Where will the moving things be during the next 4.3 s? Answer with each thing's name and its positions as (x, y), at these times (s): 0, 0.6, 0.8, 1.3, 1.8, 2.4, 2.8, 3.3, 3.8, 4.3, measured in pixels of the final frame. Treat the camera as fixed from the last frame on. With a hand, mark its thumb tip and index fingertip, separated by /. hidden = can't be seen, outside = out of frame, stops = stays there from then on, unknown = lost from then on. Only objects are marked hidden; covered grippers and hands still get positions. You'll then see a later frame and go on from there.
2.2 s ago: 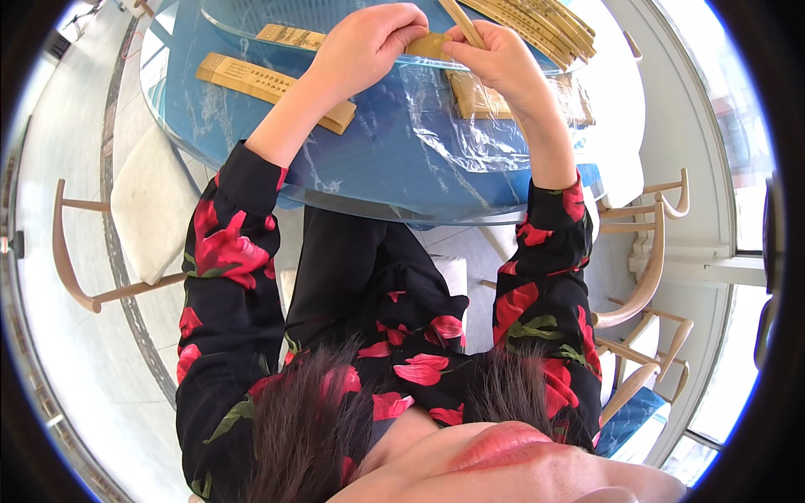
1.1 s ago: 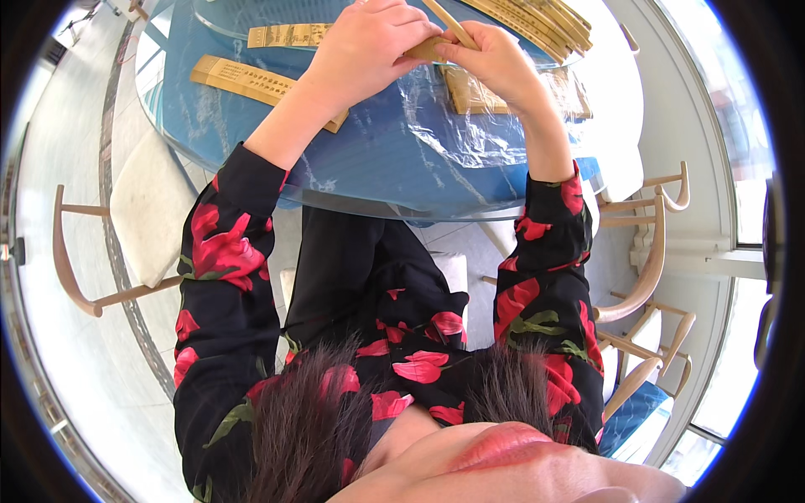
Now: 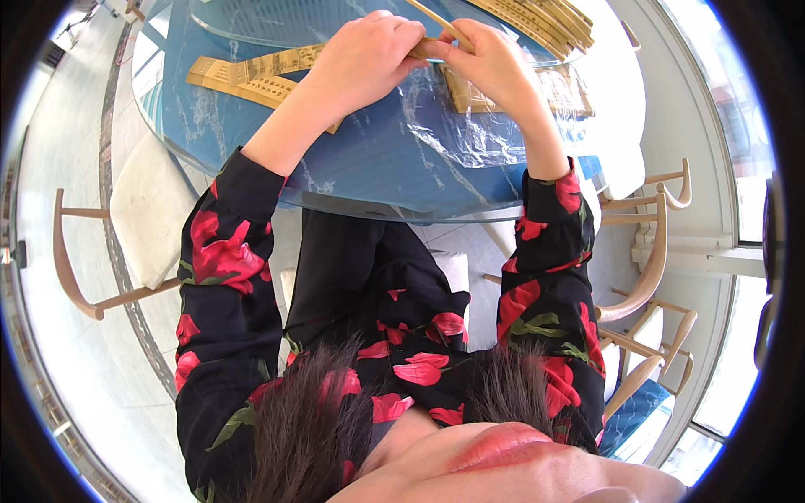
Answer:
printed brown paper chopstick sleeve: (317, 54) (307, 56) (310, 49) (309, 50) (327, 36) (290, 31) outside (241, 23) (256, 75) (278, 56)
pair of wooden chopsticks: (470, 47) (513, 67) (508, 72) (509, 77) (492, 84) (457, 35) (427, 35) (323, 127) (295, 140) hidden
left hand: (419, 62)/(411, 40) (409, 52)/(401, 28) (413, 56)/(407, 33) (405, 39)/(407, 34) (407, 43)/(415, 35) (376, 11)/(377, 8) (390, 1)/outside (232, 45)/(286, 10) (249, 72)/(269, 53) (272, 65)/(312, 42)
right hand: (426, 47)/(445, 43) (463, 47)/(455, 50) (458, 54)/(451, 59) (450, 57)/(443, 62) (415, 57)/(434, 45) (475, 39)/(473, 47) (442, 45)/(444, 54) (352, 166)/(346, 186) (324, 219)/(312, 199) (332, 165)/(340, 170)

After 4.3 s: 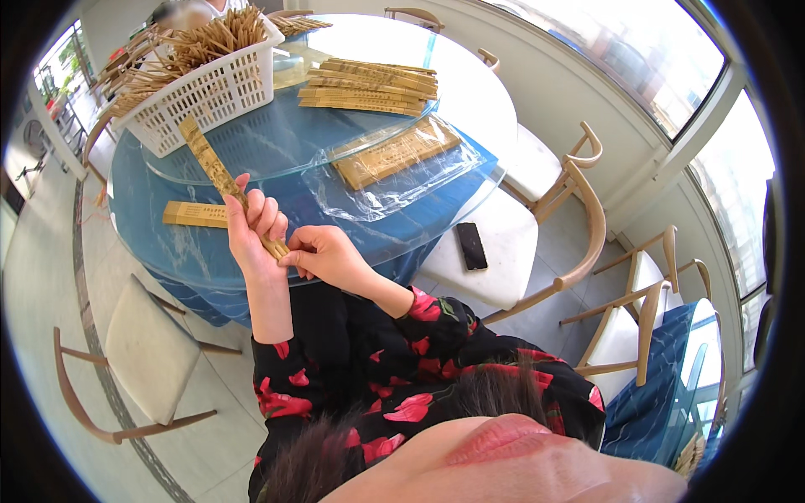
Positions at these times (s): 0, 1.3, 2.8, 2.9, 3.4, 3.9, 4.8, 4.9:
printed brown paper chopstick sleeve: (228, 186) (364, 75) hidden hidden hidden hidden hidden hidden
printed brown paper chopstick sleeve: (216, 215) (216, 215) (216, 215) (216, 215) (216, 215) (225, 216) (227, 207) (231, 185)
pair of wooden chopsticks: hidden hidden hidden hidden (254, 156) (326, 156) stops
left hand: (226, 192)/(246, 172) (345, 231)/(356, 235) (128, 87)/(129, 79) (116, 81)/(115, 75) (207, 176)/(212, 166) (247, 215)/(245, 194) (245, 194)/(246, 193) (249, 175)/(250, 173)
right hand: (284, 256)/(291, 259) (385, 82)/(376, 67) (316, 132)/(307, 122) (316, 132)/(306, 122) (272, 167)/(260, 124) (281, 170)/(293, 163) (288, 167)/(299, 159) (287, 167)/(300, 157)

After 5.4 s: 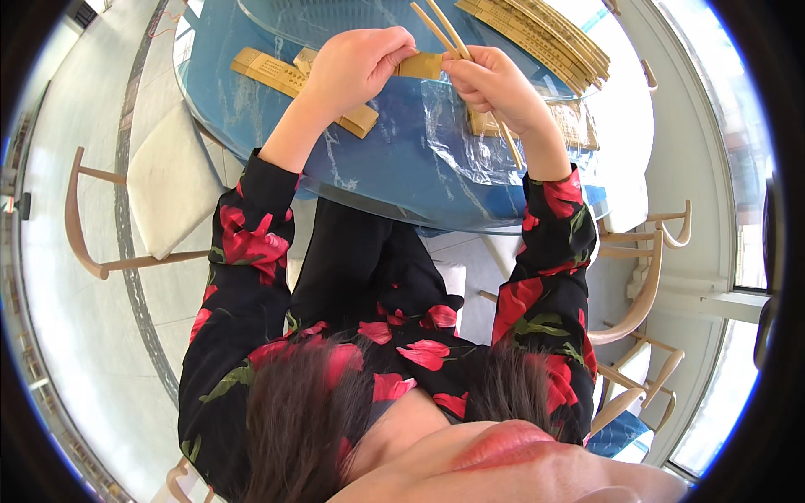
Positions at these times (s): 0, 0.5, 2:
pair of wooden chopsticks: (477, 75) (479, 77) (496, 60)
left hand: (411, 49)/(404, 51) (422, 72)/(426, 54) (407, 66)/(415, 47)
right hand: (439, 63)/(436, 71) (435, 72)/(438, 74) (459, 50)/(460, 44)

